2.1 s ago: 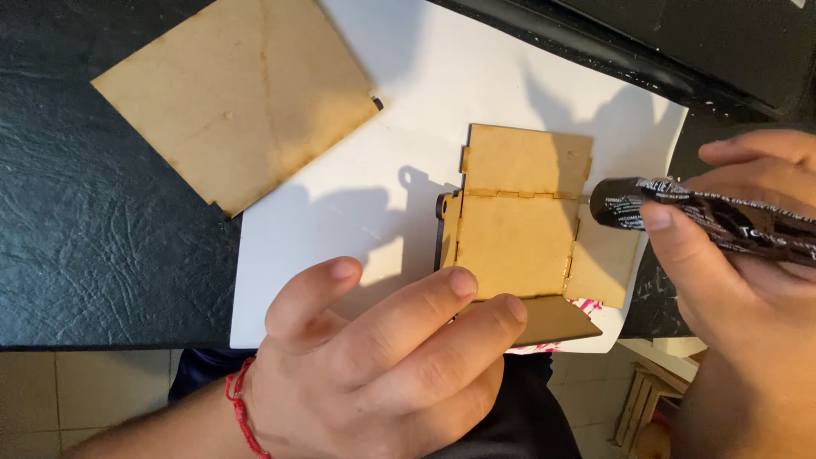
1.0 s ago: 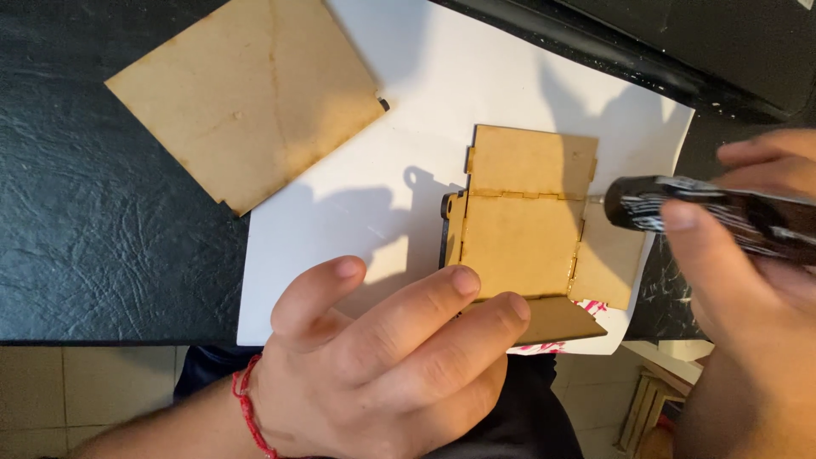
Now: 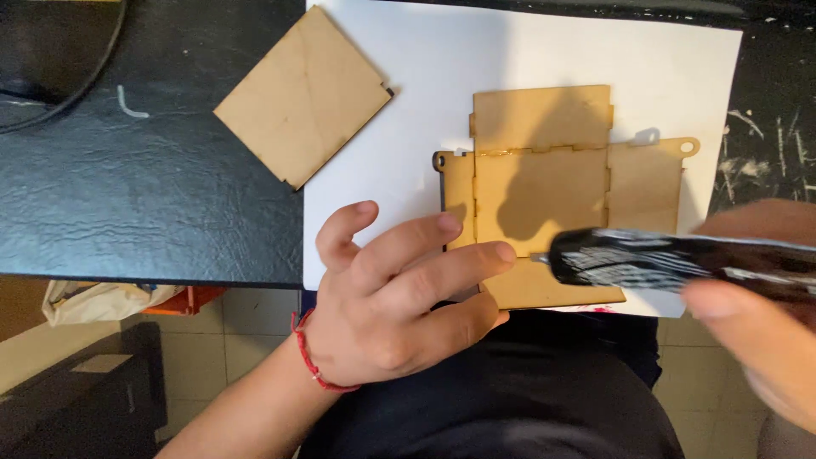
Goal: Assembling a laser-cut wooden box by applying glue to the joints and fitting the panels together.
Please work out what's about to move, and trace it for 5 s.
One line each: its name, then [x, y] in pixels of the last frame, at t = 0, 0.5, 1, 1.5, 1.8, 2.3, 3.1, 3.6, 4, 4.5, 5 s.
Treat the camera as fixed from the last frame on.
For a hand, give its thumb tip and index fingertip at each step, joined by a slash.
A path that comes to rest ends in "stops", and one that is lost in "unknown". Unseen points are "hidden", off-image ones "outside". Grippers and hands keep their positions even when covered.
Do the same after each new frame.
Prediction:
black glue tube: [695, 264] [658, 237] [645, 248] [659, 249] [661, 251] [685, 250] [696, 249] [772, 247] [787, 248] [731, 242] [749, 244]
left hand: [507, 301]/[489, 302] [504, 326]/[464, 301] [494, 330]/[485, 263] [513, 313]/[484, 266] [515, 320]/[484, 269] [515, 318]/[479, 267] [519, 319]/[475, 273] [513, 319]/[468, 278] [514, 316]/[469, 274] [510, 312]/[470, 274] [510, 311]/[469, 274]
right hand: [697, 285]/[696, 242] [594, 259]/[603, 229] [579, 261]/[594, 239] [612, 276]/[635, 228] [596, 269]/[608, 236] [622, 275]/[653, 234] [630, 279]/[648, 230] [711, 270]/[743, 232] [714, 266]/[736, 242] [614, 252]/[633, 240] [658, 269]/[677, 233]

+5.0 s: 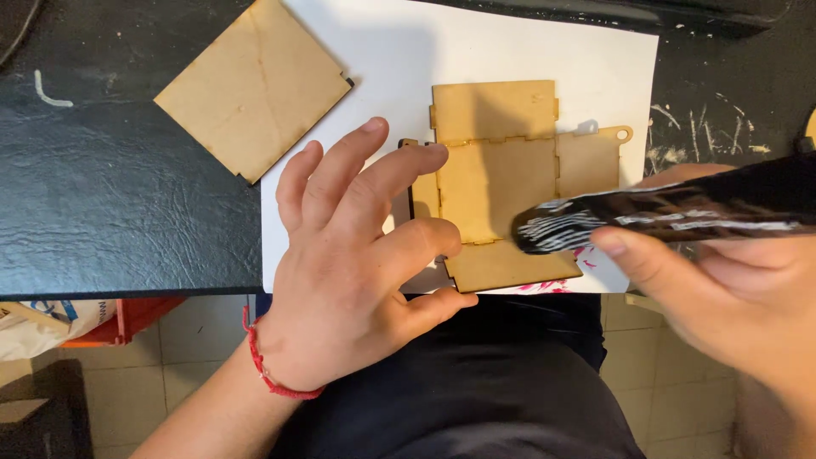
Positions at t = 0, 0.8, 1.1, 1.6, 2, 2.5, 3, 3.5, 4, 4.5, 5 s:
black glue tube: [676, 209] [651, 205] [723, 176] [753, 216] [734, 235] [731, 233] [725, 238] [724, 235] [722, 240] [718, 233] [747, 243]
partly assembled wooden box: [498, 190] [503, 188] [504, 200] [516, 199] [515, 197] [512, 194] [521, 184] stops
left hand: [479, 289]/[439, 255] [483, 286]/[445, 253] [484, 300]/[442, 258] [491, 315]/[446, 257] [491, 312]/[454, 243] [488, 310]/[456, 246] [486, 295]/[452, 252] [490, 295]/[447, 271] [490, 294]/[449, 282] stops
right hand: [605, 238]/[618, 206] [564, 240]/[577, 223] [795, 198]/[773, 194] [774, 233]/[784, 164] [754, 252]/[726, 202] [720, 239]/[714, 210] [732, 245]/[735, 214] [719, 241]/[708, 228] [721, 253]/[712, 237] [711, 243]/[715, 223] [755, 273]/[739, 274]

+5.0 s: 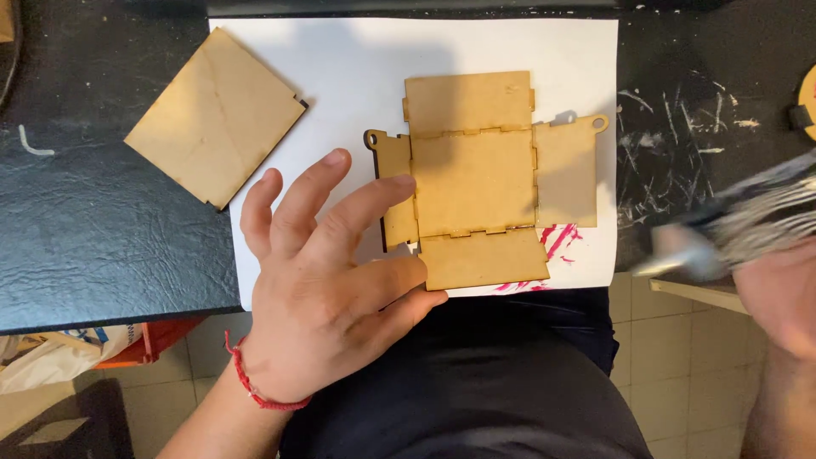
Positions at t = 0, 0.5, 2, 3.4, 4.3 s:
black glue tube: [752, 219] [711, 231] [685, 194] [681, 192] [512, 205]
partly assembled wooden box: [474, 181] [481, 177] [479, 174] [478, 174] [443, 176]
left hand: [445, 298]/[415, 286] [456, 287]/[432, 267] [451, 285]/[421, 270] [445, 287]/[417, 272] [424, 277]/[417, 220]
right hand: [763, 250]/[746, 252] [684, 251]/[693, 224] [632, 214]/[648, 205] [626, 221]/[654, 188] [479, 226]/[484, 215]

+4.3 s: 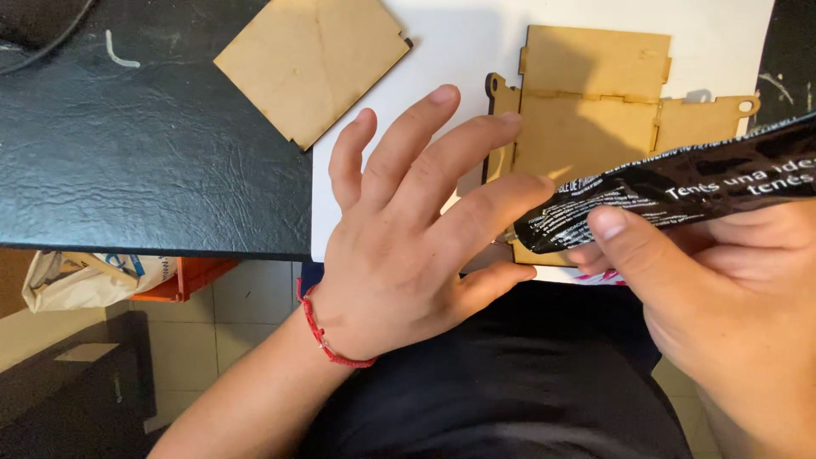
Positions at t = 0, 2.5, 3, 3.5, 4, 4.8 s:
black glue tube: [676, 182] outside outside outside stops
partly assembled wooden box: [587, 140] [624, 164] [609, 157] [601, 158] [593, 146] [594, 147]
left hand: [543, 252]/[535, 189] [552, 262]/[520, 157] [518, 235]/[503, 150] [518, 238]/[499, 133] [533, 220]/[517, 126] [533, 219]/[529, 211]
right hand: [596, 206]/[599, 194] outside outside [802, 205]/[780, 162] [707, 190]/[665, 174] [707, 160]/[690, 109]

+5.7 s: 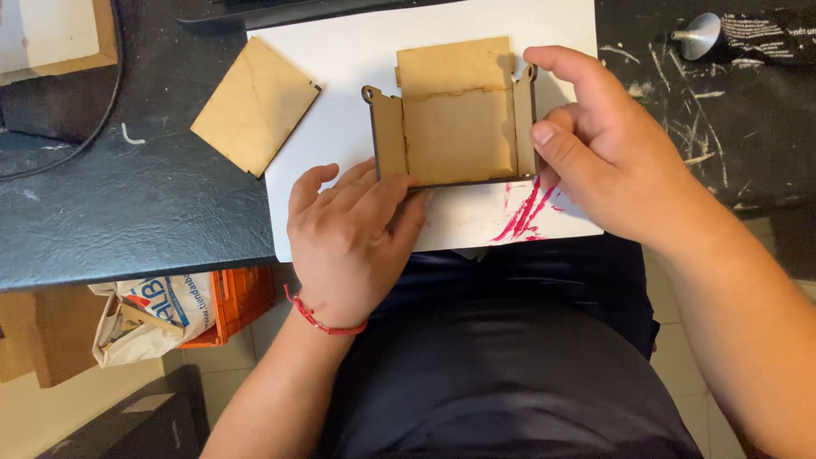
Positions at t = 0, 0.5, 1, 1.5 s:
right hand: [537, 132]/[529, 60] [513, 206]/[506, 133] [514, 190]/[526, 147] [515, 196]/[516, 142]

